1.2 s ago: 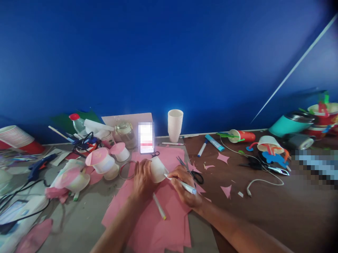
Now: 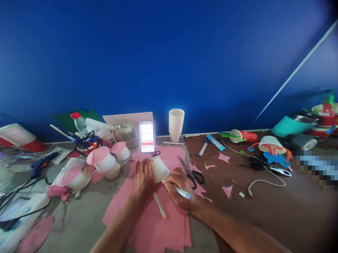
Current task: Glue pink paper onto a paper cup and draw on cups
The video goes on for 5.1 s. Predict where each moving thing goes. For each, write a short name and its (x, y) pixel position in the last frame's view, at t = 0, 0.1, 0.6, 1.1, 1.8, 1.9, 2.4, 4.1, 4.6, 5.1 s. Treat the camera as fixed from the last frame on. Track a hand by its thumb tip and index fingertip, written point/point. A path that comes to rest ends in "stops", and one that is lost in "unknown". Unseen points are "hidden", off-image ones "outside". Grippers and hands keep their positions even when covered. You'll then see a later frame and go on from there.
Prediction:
white marker with blue end: (179, 190) (180, 191) (178, 189) (179, 183) (178, 179) (180, 181) (181, 180) (181, 168) stops
left hand: (160, 172)/(153, 160) (160, 171)/(153, 160) (161, 171)/(153, 160) (162, 172)/(153, 159) (160, 172)/(152, 159) (160, 172)/(152, 159) (156, 175)/(152, 159) stops
right hand: (166, 182)/(165, 190) (167, 183)/(166, 189) (167, 181)/(165, 187) (171, 178)/(166, 174) (175, 178)/(167, 167) (175, 178)/(166, 172) (172, 175)/(167, 174) (172, 168)/(170, 169) (172, 167)/(171, 168) (169, 168)/(170, 172)

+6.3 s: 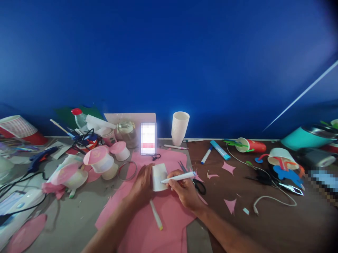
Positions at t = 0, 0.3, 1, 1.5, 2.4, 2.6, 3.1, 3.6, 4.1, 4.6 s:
white marker with blue end: (179, 178) (178, 178) (180, 175) (179, 176) (178, 179) (179, 180) (180, 180) (180, 182) (181, 187) (182, 189)
right hand: (168, 178)/(168, 180) (168, 178)/(169, 183) (170, 175)/(170, 177) (169, 177)/(170, 180) (169, 181)/(170, 187) (169, 182)/(169, 187) (170, 181)/(168, 184) (170, 183)/(168, 187) (170, 187)/(167, 190) (172, 186)/(168, 187)

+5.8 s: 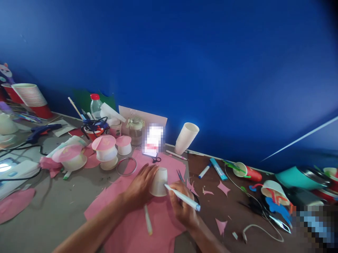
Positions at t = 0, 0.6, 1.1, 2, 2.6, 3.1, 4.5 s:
white marker with blue end: (183, 197) (184, 197) (177, 202) (181, 199) (178, 200) (178, 201) (183, 187)

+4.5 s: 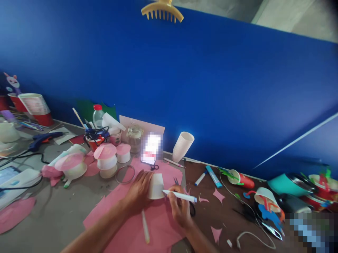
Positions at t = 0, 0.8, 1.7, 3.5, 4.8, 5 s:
white marker with blue end: (180, 195) (180, 196) hidden (181, 208) (178, 202) (178, 202)
left hand: (153, 192)/(155, 173) (157, 193)/(154, 172) (155, 199)/(156, 176) (151, 193)/(151, 177) stops

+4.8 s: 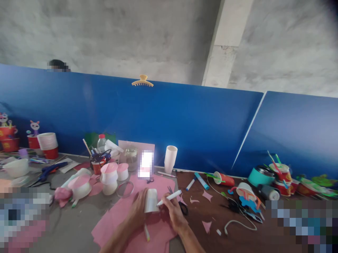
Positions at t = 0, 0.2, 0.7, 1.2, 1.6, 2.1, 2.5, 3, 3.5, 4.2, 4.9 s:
white marker with blue end: (170, 198) (169, 197) (169, 198) (168, 198) (166, 201) (167, 201) (166, 205) (165, 209) stops
right hand: (162, 195)/(163, 203) (162, 195)/(163, 202) (161, 196)/(163, 205) (162, 196)/(162, 205) (159, 199)/(161, 209) (160, 199)/(157, 206) (156, 202)/(155, 208) (157, 205)/(154, 210) (157, 205)/(154, 210) (158, 204)/(154, 208) (158, 203)/(154, 206)

